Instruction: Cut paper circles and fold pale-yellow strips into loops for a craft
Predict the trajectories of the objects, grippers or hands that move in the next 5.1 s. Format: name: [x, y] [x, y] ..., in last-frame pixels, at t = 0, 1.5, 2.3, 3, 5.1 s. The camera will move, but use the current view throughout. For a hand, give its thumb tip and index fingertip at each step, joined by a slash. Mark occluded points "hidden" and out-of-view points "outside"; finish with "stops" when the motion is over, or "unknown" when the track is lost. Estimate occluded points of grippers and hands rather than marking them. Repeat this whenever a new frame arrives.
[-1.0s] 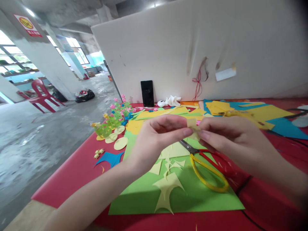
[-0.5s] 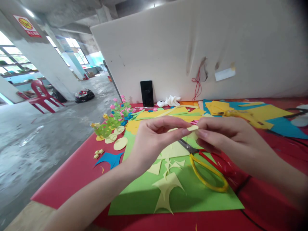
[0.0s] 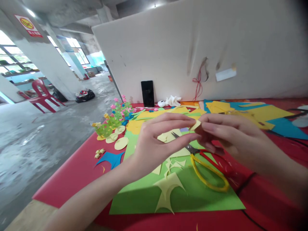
pale-yellow folded paper star: [195, 125] [200, 138] [197, 146] [195, 151] [174, 126]
scissors with yellow and red handles: [200, 157] [200, 157] [200, 157] [200, 157] [215, 158]
left hand: [198, 138]/[202, 126] [188, 144]/[195, 159] [202, 151]/[196, 150] [201, 154]/[191, 159] [171, 129]/[169, 152]
right hand: [199, 124]/[197, 136] [193, 131]/[204, 148] [197, 138]/[209, 155] [195, 153]/[214, 167] [217, 177]/[209, 147]

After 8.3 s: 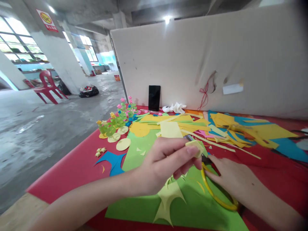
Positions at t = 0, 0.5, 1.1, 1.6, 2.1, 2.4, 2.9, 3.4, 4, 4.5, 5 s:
pale-yellow folded paper star: [195, 148] [209, 162] [212, 163] [215, 162] [215, 164] [217, 164] [217, 165] [218, 168] [217, 171] stops
scissors with yellow and red handles: [209, 166] [220, 176] stops
left hand: [199, 147]/[196, 175] [211, 158]/[206, 187] [220, 164]/[206, 164] [220, 172]/[208, 162] [216, 167]/[209, 167] [214, 167]/[209, 167] [219, 164]/[205, 170] [219, 169]/[208, 181] [220, 169]/[200, 179] [218, 169]/[201, 185] [226, 171]/[203, 186]
right hand: [206, 166]/[208, 161] [212, 174]/[211, 154] [220, 164]/[213, 159] [215, 163]/[213, 153] [220, 165]/[214, 155] [221, 166]/[213, 155] [220, 168]/[213, 159] [219, 175]/[213, 167] [223, 174]/[215, 164] [222, 173]/[213, 162] [221, 172]/[212, 162]

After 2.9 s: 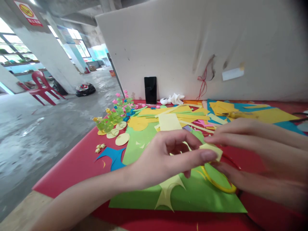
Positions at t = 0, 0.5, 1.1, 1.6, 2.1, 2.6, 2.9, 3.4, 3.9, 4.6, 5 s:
pale-yellow folded paper star: [213, 152] [214, 155] [213, 158] [213, 157] [214, 158] [212, 159] [211, 157] [210, 153] [208, 146] [205, 149] [210, 147]
left hand: [215, 151]/[201, 158] [214, 155]/[203, 168] [216, 155]/[195, 167] [214, 156]/[197, 173] [222, 157]/[199, 174] [221, 162]/[191, 175] [213, 154]/[203, 172] [206, 147]/[187, 168] [204, 145]/[196, 156] [204, 145]/[205, 155] [205, 146]/[199, 164]
right hand: [216, 155]/[209, 146] [215, 162]/[209, 154] [219, 160]/[211, 151] [219, 159]/[209, 149] [217, 159]/[207, 149] [221, 161]/[208, 153] [219, 159]/[210, 150] [214, 155]/[209, 145] [211, 149]/[211, 140] [211, 152]/[202, 139] [210, 151]/[210, 138]

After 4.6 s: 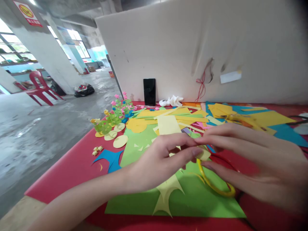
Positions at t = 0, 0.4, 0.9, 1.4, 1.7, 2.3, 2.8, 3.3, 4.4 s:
pale-yellow folded paper star: [204, 153] [209, 152] [210, 156] [215, 155] [214, 157] [214, 161] [214, 163] [209, 166] [211, 165]
left hand: [202, 149]/[204, 159] [204, 150]/[198, 169] [206, 155]/[201, 175] [207, 157]/[205, 166] [211, 164]/[201, 163] [202, 162]/[198, 164] [199, 164]/[197, 165] [192, 163]/[197, 170] [213, 176]/[198, 166]
right hand: [210, 157]/[201, 143] [209, 156]/[209, 143] [217, 163]/[207, 148] [222, 162]/[210, 145] [220, 165]/[207, 147] [221, 172]/[205, 155] [217, 168]/[201, 153] [218, 180]/[199, 160] [212, 173]/[206, 159]

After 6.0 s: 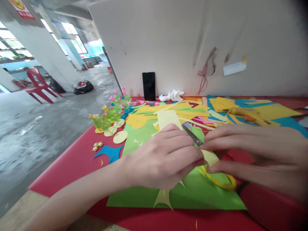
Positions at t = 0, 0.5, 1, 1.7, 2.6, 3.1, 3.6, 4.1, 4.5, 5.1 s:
pale-yellow folded paper star: [210, 158] [212, 157] [220, 168] [218, 159] [217, 168] [217, 167] [215, 160] [208, 163] [215, 165] [212, 156]
left hand: [200, 158]/[195, 162] [201, 158]/[200, 160] [211, 164]/[204, 163] [206, 155]/[197, 154] [208, 169]/[195, 169] [210, 169]/[198, 168] [216, 168]/[198, 159] [194, 167]/[193, 175] [196, 160]/[200, 165] [207, 158]/[193, 158]

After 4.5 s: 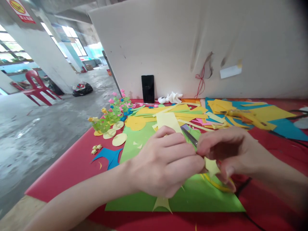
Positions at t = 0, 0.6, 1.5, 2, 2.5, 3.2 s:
pale-yellow folded paper star: [211, 167] [208, 158] [209, 163] [212, 164] [211, 164] [213, 167]
left hand: [193, 163]/[197, 168] [204, 161]/[190, 161] [204, 169]/[190, 173] [210, 172]/[193, 166] [208, 169]/[191, 169] [204, 169]/[194, 170]
right hand: [222, 183]/[203, 152] [220, 169]/[209, 149] [211, 180]/[216, 158] [215, 181]/[218, 162] [221, 184]/[213, 154] [220, 187]/[222, 167]

